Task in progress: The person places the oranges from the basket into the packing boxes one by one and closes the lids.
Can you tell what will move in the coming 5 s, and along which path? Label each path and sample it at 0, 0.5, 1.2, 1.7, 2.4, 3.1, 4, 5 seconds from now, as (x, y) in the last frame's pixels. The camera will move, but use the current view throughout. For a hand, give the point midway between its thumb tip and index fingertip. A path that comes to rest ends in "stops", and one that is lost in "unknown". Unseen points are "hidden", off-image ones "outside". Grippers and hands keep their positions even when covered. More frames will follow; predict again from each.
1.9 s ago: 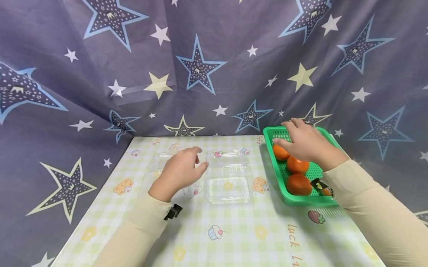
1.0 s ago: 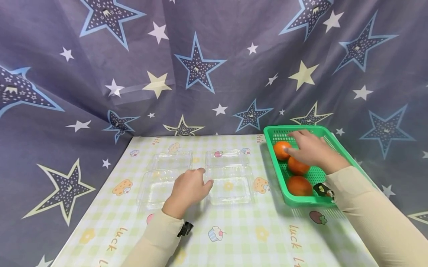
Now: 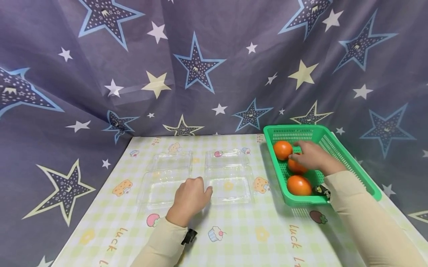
orange: (298, 164) (298, 163) (297, 163) (297, 162) (298, 159) (302, 155) (306, 150) (291, 148)
right hand: (283, 150) (285, 153) (285, 160) (285, 160) (286, 158) (290, 150) (295, 146) (281, 145)

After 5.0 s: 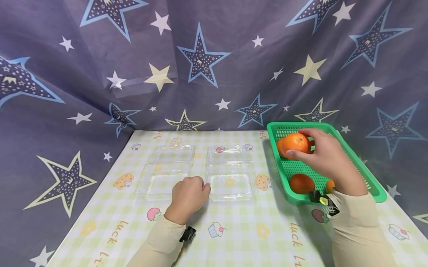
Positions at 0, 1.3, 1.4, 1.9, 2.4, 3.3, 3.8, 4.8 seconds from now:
orange: (296, 146) (264, 160) (263, 162) (255, 167) (249, 172) (241, 180) stops
right hand: (286, 143) (254, 157) (252, 159) (245, 164) (240, 168) (233, 177) (233, 182) (236, 185)

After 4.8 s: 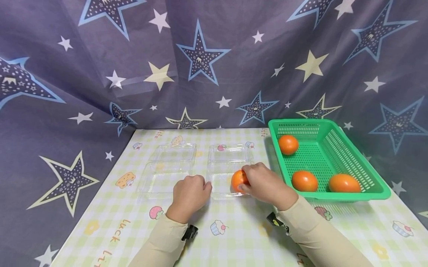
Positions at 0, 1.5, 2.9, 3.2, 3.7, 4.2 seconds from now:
right hand: (237, 183) (238, 177) (254, 162) (264, 157) (276, 157) (286, 166)

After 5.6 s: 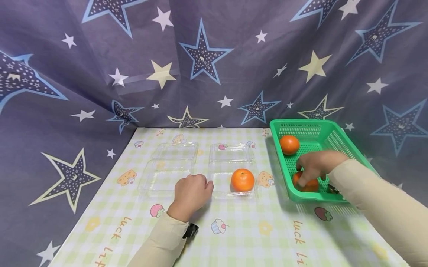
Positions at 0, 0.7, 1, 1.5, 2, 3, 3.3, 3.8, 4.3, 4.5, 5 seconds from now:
orange: (306, 182) (308, 181) (309, 175) (307, 166) (305, 160) (275, 146) (265, 148) (245, 157) (234, 164) (229, 168) (223, 175)
right hand: (291, 179) (299, 180) (297, 177) (293, 167) (293, 160) (265, 144) (253, 146) (237, 156) (227, 164) (223, 167) (216, 175)

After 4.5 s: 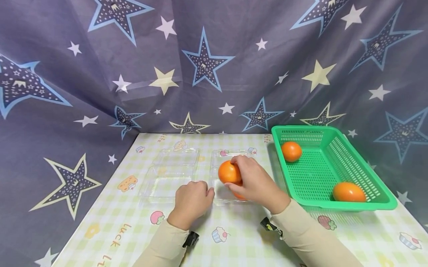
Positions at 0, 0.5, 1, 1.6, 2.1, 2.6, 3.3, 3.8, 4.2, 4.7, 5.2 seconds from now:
orange: (230, 174) (224, 181) (223, 183) (223, 185) (222, 186) stops
left hand: (202, 193) (202, 193) (202, 193) (202, 193) (201, 193) (203, 189) (211, 163) (211, 163) (209, 163) (206, 162) (205, 160)
right hand: (224, 173) (217, 181) (215, 183) (215, 186) (215, 187) (218, 179) (251, 167) (254, 166) stops

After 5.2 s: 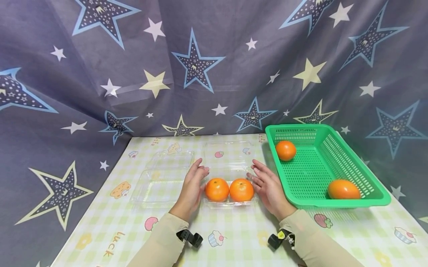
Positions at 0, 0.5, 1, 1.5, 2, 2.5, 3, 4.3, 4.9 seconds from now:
left hand: (199, 163) (197, 163) (200, 169) (199, 176) (200, 185) (201, 190) (203, 198) stops
right hand: (248, 165) (251, 164) (253, 166) (253, 173) (253, 185) (254, 190) (254, 192) (252, 198) (252, 197)

